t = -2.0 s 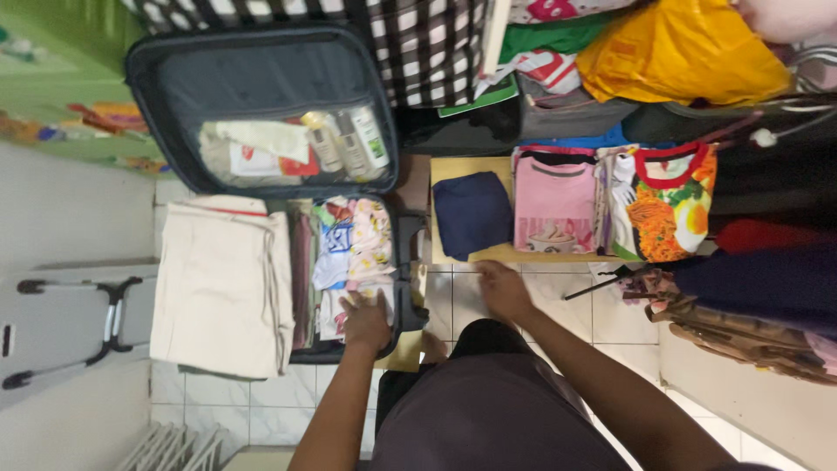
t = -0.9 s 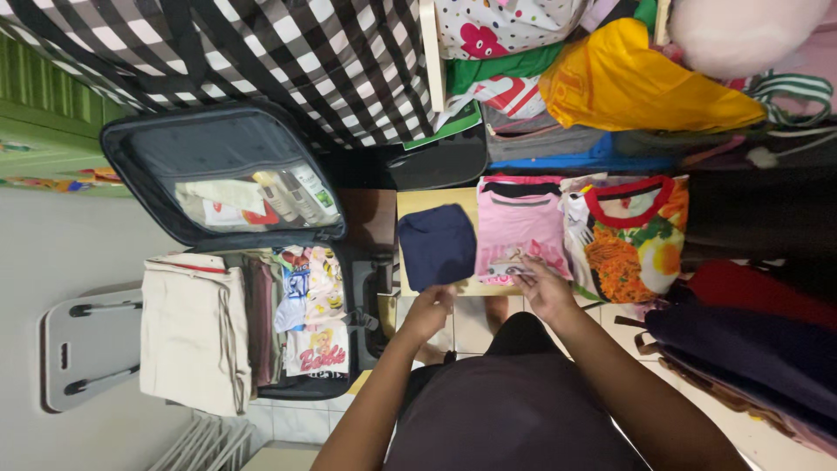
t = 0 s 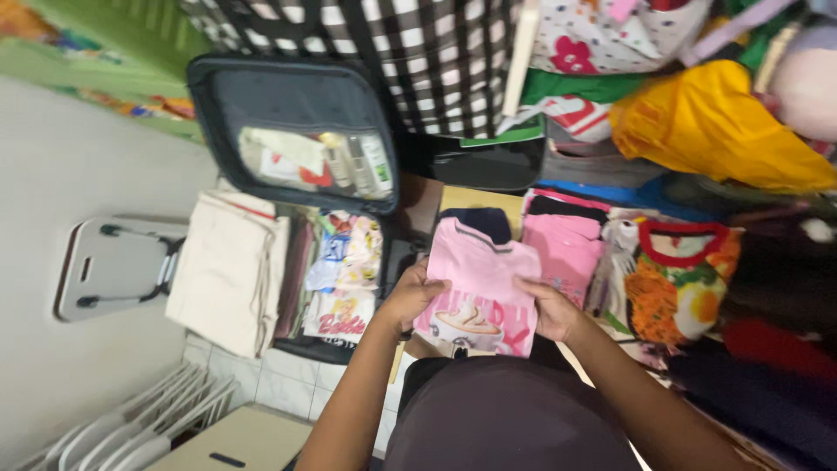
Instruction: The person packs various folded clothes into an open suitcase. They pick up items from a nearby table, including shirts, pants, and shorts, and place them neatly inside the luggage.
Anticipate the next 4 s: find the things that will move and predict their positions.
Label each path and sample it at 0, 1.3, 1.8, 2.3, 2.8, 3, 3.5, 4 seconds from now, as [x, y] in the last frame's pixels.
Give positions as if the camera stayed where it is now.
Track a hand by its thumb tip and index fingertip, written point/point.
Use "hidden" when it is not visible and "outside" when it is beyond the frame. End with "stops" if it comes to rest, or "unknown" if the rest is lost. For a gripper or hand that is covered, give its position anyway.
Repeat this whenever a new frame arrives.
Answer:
light pink graphic shirt with striped collar: [477, 288] [306, 336] [318, 331] [328, 327] [346, 312] [346, 313] [331, 324] [320, 328]
left hand: [449, 280]/[453, 263] [290, 344]/[282, 330] [317, 344]/[317, 336] [327, 333]/[318, 308] [340, 331]/[333, 302] [342, 326]/[330, 299] [349, 326]/[343, 322] [429, 322]/[418, 306]
right hand: [516, 276]/[499, 278] [350, 321]/[349, 311] [344, 357]/[335, 355] [356, 342]/[346, 320] [358, 333]/[367, 318] [352, 334]/[361, 317] [397, 315]/[397, 308] [565, 294]/[562, 297]

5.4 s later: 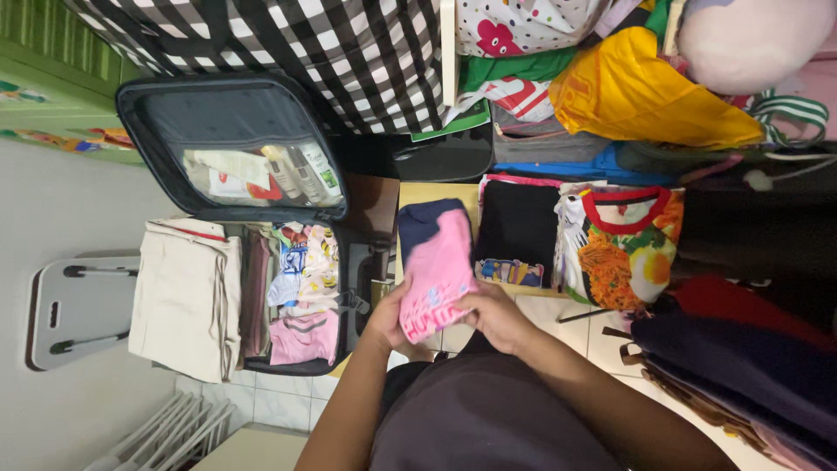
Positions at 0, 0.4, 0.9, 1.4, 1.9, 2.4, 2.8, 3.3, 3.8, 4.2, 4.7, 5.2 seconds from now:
pink K-pop Huntrix shirt: [437, 277] [406, 301] [339, 334] [299, 349] [300, 342] [313, 333] [296, 337] [295, 338] [301, 337] [304, 330] [315, 331] [313, 325]
left hand: [404, 273]/[430, 276] [381, 292]/[370, 274] [318, 368]/[298, 328] [274, 380]/[261, 367] [260, 346]/[248, 334] [293, 338]/[272, 320] [279, 352]/[269, 319] [275, 367]/[275, 358] [304, 347]/[288, 315] [320, 355]/[295, 318] [315, 349]/[298, 324] [323, 326]/[302, 319]
right hand: [459, 303]/[450, 294] [424, 307]/[417, 286] [339, 330]/[335, 286] [319, 355]/[306, 341] [306, 343]/[306, 320] [315, 341]/[308, 312] [308, 355]/[289, 319] [308, 375]/[303, 358] [322, 348]/[302, 341] [325, 352]/[316, 336] [332, 347]/[327, 339] [318, 366]/[318, 343]

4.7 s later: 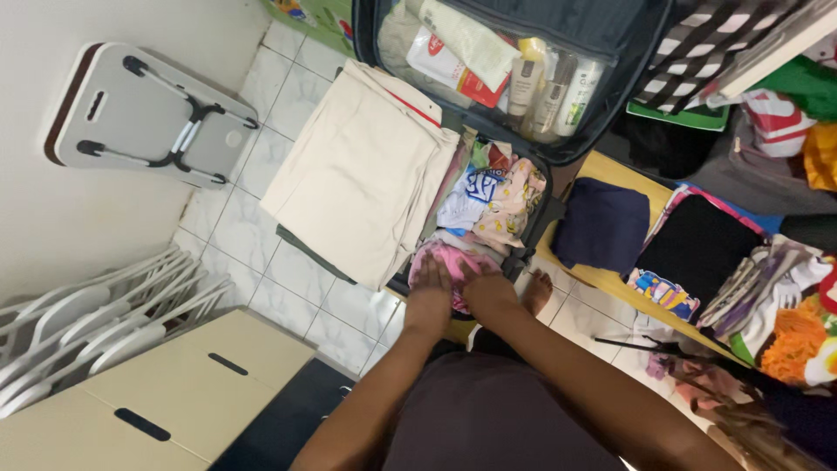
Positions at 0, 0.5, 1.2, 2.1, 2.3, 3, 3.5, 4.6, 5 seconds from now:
noodle and egg print shirt with red collar: [804, 331] [804, 331] [804, 331] [804, 331] [804, 331] [801, 339] [827, 344] [812, 340] outside
left hand: [442, 288]/[435, 255] [450, 266]/[427, 248] [576, 278]/[551, 270] [706, 347]/[688, 331] [723, 364]/[703, 342] [738, 364]/[731, 362] [784, 364]/[752, 352] [753, 349]/[729, 344] [797, 339]/[768, 335]
right hand: [470, 295]/[460, 283] [455, 311]/[454, 284] [626, 306]/[629, 294] [737, 383]/[738, 383] [790, 392]/[775, 388] [767, 398]/[768, 399] [794, 383]/[782, 372] [796, 376]/[777, 379] [809, 378]/[796, 377]

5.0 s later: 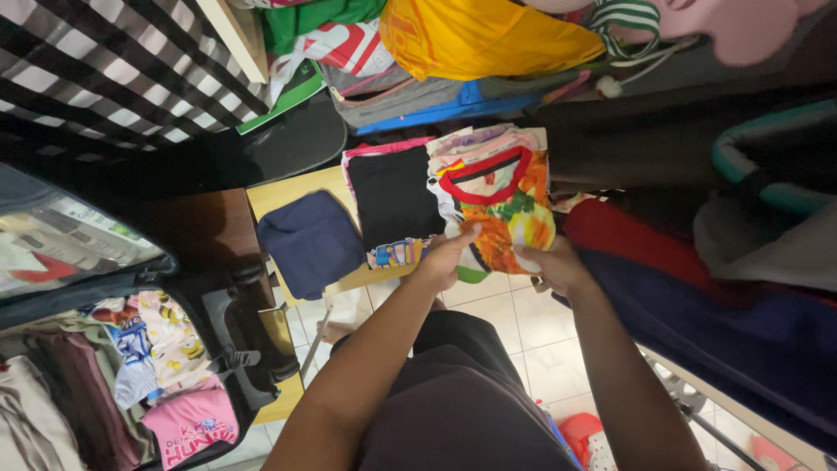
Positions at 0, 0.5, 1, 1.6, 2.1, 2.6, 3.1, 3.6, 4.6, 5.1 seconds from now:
noodle and egg print shirt with red collar: [496, 213] [492, 220] [412, 275] [165, 412] [82, 412] [186, 395] [156, 410] [139, 430] [141, 432] [157, 411]
left hand: [479, 232]/[478, 231] [480, 244]/[477, 230] [361, 313]/[356, 301] [114, 434]/[88, 414] outside/[33, 456] [167, 414]/[167, 410] [119, 447]/[91, 442] outside/[116, 458] [147, 423]/[156, 407] [160, 427]/[144, 401]
right hand: [518, 248]/[520, 246] [520, 238]/[520, 226] [456, 289]/[460, 274] [185, 404]/[171, 364] [137, 411]/[133, 392] [204, 378]/[215, 357] [197, 398]/[194, 353] [200, 406]/[173, 393] outside/[138, 465] [193, 437]/[172, 414]

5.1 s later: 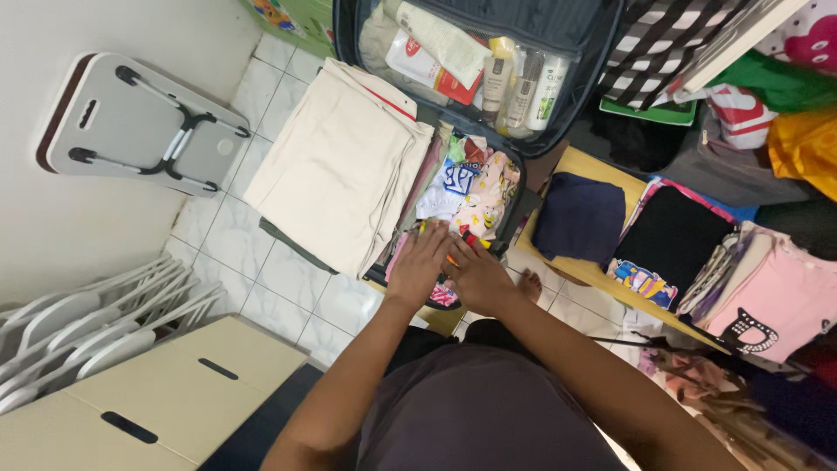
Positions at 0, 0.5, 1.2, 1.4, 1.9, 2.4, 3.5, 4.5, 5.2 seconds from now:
noodle and egg print shirt with red collar: [447, 245] [440, 247] [446, 253] [440, 250] [442, 256] [431, 250] [431, 250] [431, 250] hidden
black shirt with colorful print: [670, 245] [670, 245] [670, 245] [670, 245] [670, 245] [670, 245] [653, 273] [478, 284] [437, 260]
left hand: [436, 258]/[449, 231] [433, 273]/[433, 240] [438, 282]/[445, 253] [448, 290]/[448, 251] [474, 284]/[450, 256] [622, 313]/[607, 292] [648, 237]/[652, 242] [434, 300]/[437, 276] [444, 290]/[424, 243]
right hand: [449, 285]/[443, 256] [450, 281]/[441, 251] [464, 277]/[468, 258] [450, 294]/[466, 273] [505, 303]/[504, 281] [658, 317]/[656, 312] [689, 301]/[690, 289] [506, 301]/[509, 277] [456, 296]/[467, 252]

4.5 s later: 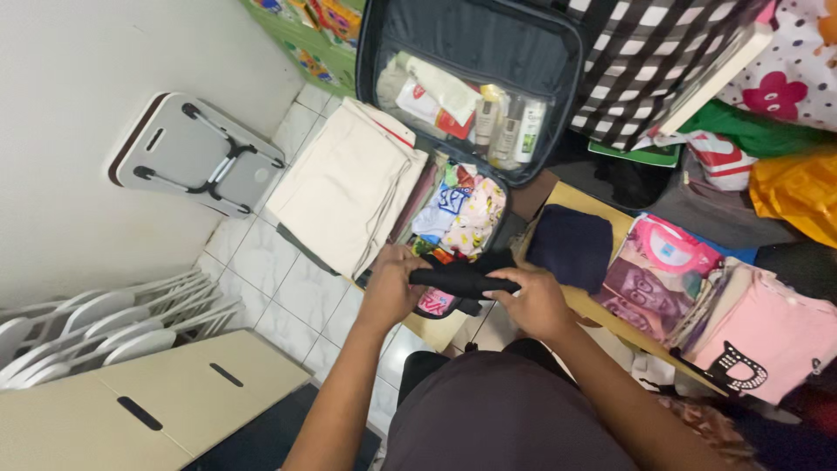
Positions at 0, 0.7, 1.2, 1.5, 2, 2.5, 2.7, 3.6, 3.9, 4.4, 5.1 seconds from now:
black shirt with colorful print: [463, 280] [433, 264] [426, 259] [426, 259] [422, 274] stops
pink shirt with face print: [657, 276] [657, 276] [657, 276] [657, 276] [657, 276] [657, 276] [657, 284] [695, 286] [628, 288] [528, 303] [468, 276]
left hand: [423, 290]/[427, 269] [437, 291]/[423, 247] [427, 294]/[422, 251] [421, 274]/[422, 244] [492, 277]/[484, 237] [566, 321]/[562, 292] [575, 328]/[571, 305] [588, 255]/[639, 292] [611, 269]/[611, 272] [513, 277]/[519, 279] [432, 291]/[413, 240]
right hand: [486, 294]/[490, 274] [448, 298]/[460, 259] [435, 295]/[432, 264] [436, 284]/[430, 258] [511, 305]/[507, 296] [643, 323]/[637, 325] [650, 322]/[652, 323] [705, 315]/[699, 302] [656, 351]/[646, 319] [558, 291]/[548, 288] [504, 294]/[504, 260]

